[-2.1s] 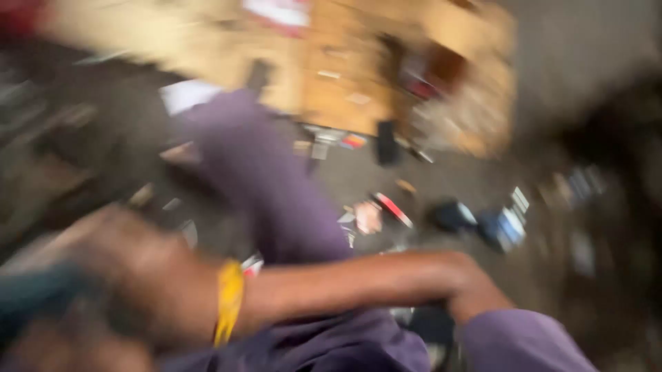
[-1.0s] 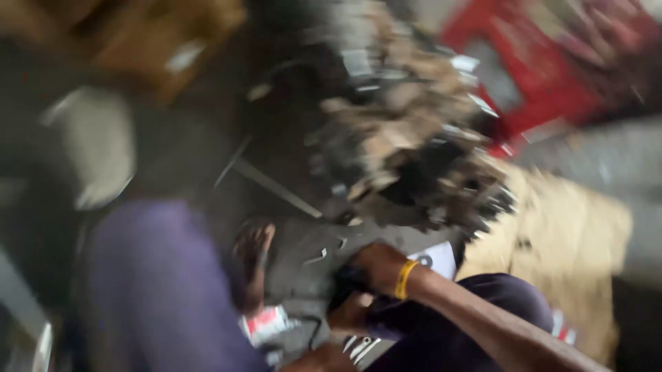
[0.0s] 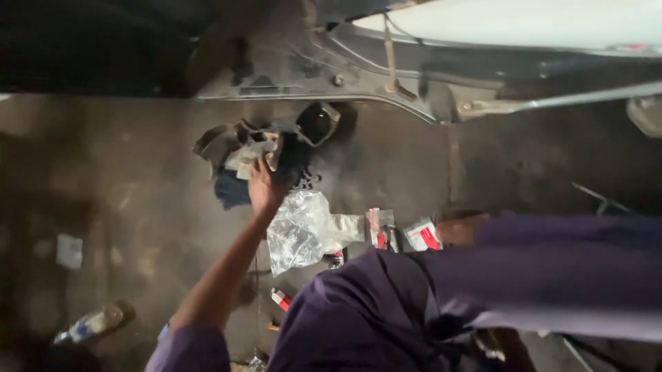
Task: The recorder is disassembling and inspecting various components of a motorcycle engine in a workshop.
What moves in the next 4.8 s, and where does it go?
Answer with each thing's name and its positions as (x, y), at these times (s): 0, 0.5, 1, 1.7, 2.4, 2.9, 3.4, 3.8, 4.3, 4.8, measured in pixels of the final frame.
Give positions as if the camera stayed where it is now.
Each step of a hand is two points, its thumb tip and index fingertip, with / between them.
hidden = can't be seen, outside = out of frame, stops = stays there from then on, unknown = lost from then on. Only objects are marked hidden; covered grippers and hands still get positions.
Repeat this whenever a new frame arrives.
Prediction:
dusty plastic engine shroud: (238, 148) (243, 139) (544, 236) outside outside outside outside hidden outside outside
dark blue rag: outside (614, 358) (602, 345) (602, 345) outside outside outside outside outside outside
left hand: (292, 172)/(267, 149) (224, 155)/(229, 153) (455, 113)/(472, 109) unknown

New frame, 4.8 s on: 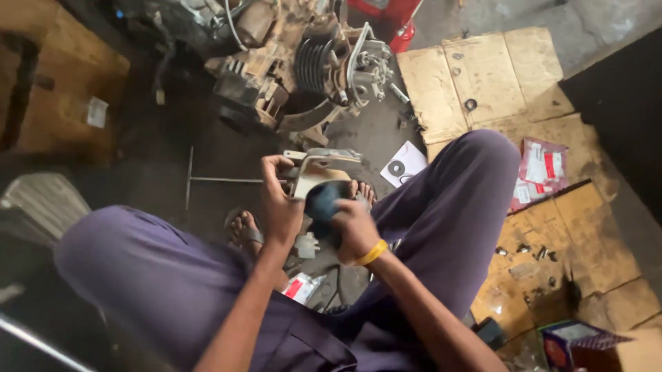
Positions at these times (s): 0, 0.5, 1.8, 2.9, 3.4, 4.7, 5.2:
dusty plastic engine shroud: (316, 186) (328, 195) (310, 205) (300, 206) (351, 229) (403, 209) (341, 91)
dark blue rag: (327, 203) (348, 220) (339, 222) (291, 292) (318, 277) stops
left hand: (315, 175)/(290, 164) (324, 190)/(310, 159) (286, 195)/(279, 168) (291, 196)/(277, 182) (353, 192)/(325, 172) (327, 224)/(342, 225) (252, 103)/(271, 99)
right hand: (337, 223)/(328, 209) (364, 214)/(360, 199) (346, 221)/(348, 205) (295, 300)/(299, 293) (357, 244)/(362, 225) (460, 165)/(449, 113) (417, 108)/outside

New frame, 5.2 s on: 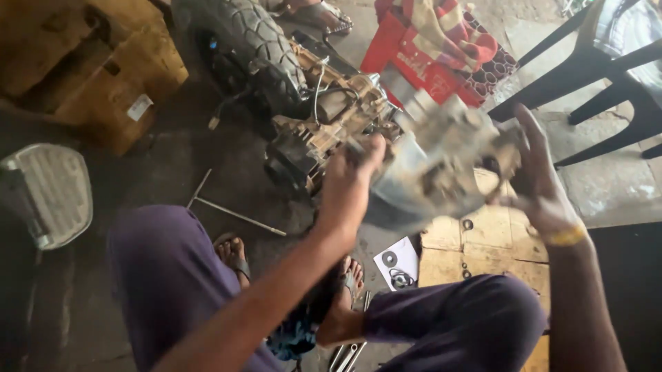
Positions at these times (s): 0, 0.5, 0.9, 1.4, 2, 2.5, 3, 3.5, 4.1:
dusty plastic engine shroud: (440, 165) (395, 141) (399, 135) (392, 138) (381, 141) (382, 147) (401, 142) (373, 149) (382, 151)
left hand: (376, 146)/(380, 148) (346, 136)/(348, 139) (357, 155)/(337, 126) (364, 166)/(352, 134) (304, 152)/(303, 134) (323, 170)/(316, 128) (309, 155)/(323, 123) (314, 146)/(311, 138) (318, 161)/(317, 140)
right hand: (483, 200)/(517, 114) (443, 160)/(450, 104) (439, 157)/(442, 105) (433, 155)/(432, 117) (440, 135)/(438, 123) (431, 133)/(430, 118) (438, 121)/(440, 111) (424, 127)/(425, 110) (437, 129)/(436, 109)

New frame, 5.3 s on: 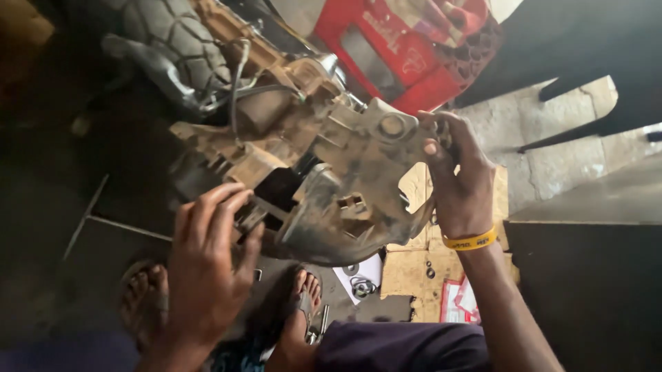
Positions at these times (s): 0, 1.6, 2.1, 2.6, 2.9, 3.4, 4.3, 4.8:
dusty plastic engine shroud: (352, 186) (365, 185) (331, 173) (334, 167) (328, 170) (341, 167) (332, 168) (330, 168)
left hand: (259, 228)/(246, 192) (253, 227)/(247, 200) (252, 218)/(244, 193) (257, 221)/(252, 197) (258, 222)/(251, 197) (252, 222)/(177, 173) (255, 230)/(154, 153) (253, 215)/(166, 159)

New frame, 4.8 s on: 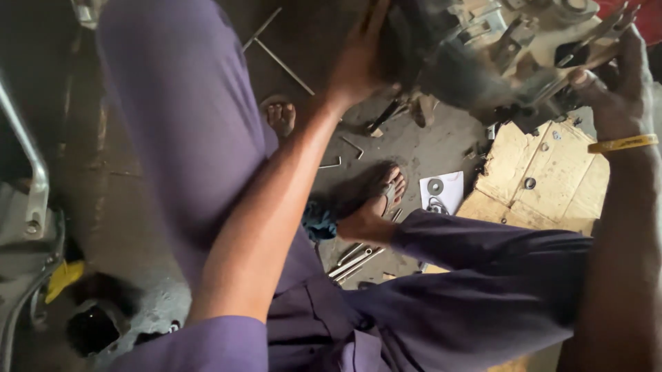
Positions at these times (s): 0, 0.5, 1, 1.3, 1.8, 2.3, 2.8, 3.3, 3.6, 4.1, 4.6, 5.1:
dusty plastic engine shroud: (512, 52) (497, 32) (458, 33) (457, 35) (457, 43) (451, 33) (456, 38) (452, 38) (459, 42) (458, 43) (453, 49) (521, 84)
left hand: (398, 86)/outside (409, 73)/outside (424, 81)/outside (426, 82)/outside (425, 83)/outside (423, 86)/outside (407, 61)/outside (413, 60)/outside (408, 56)/outside (420, 83)/outside (421, 91)/outside (489, 121)/(554, 59)
right hand: (566, 76)/(610, 16) (481, 87)/(511, 51) (445, 85)/(442, 27) (448, 78)/(444, 39) (452, 71)/(449, 36) (439, 74)/(445, 38) (438, 89)/(483, 11) (434, 90)/(470, 15) (449, 97)/(483, 20) (456, 89)/(492, 9) (464, 94)/(472, 40) (561, 98)/(571, 79)

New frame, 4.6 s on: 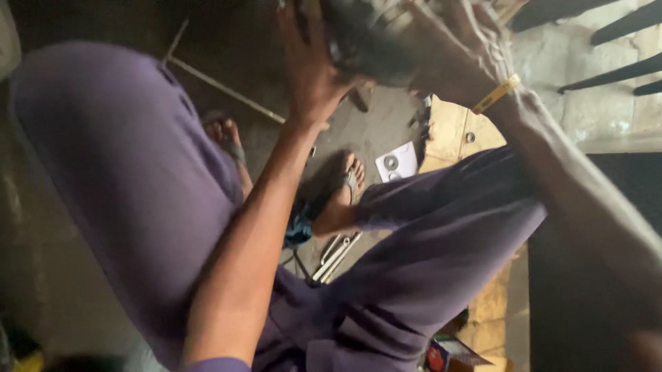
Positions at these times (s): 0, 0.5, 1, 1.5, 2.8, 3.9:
dusty plastic engine shroud: (398, 36) (476, 49) (477, 72) (435, 65) (513, 41) (501, 26)
left hand: (378, 86)/outside (456, 98)/(507, 23) (451, 92)/(494, 61) (440, 95)/(467, 51) (464, 120)/(540, 61) unknown
right hand: (422, 77)/(417, 27) (517, 48)/(521, 25) unknown

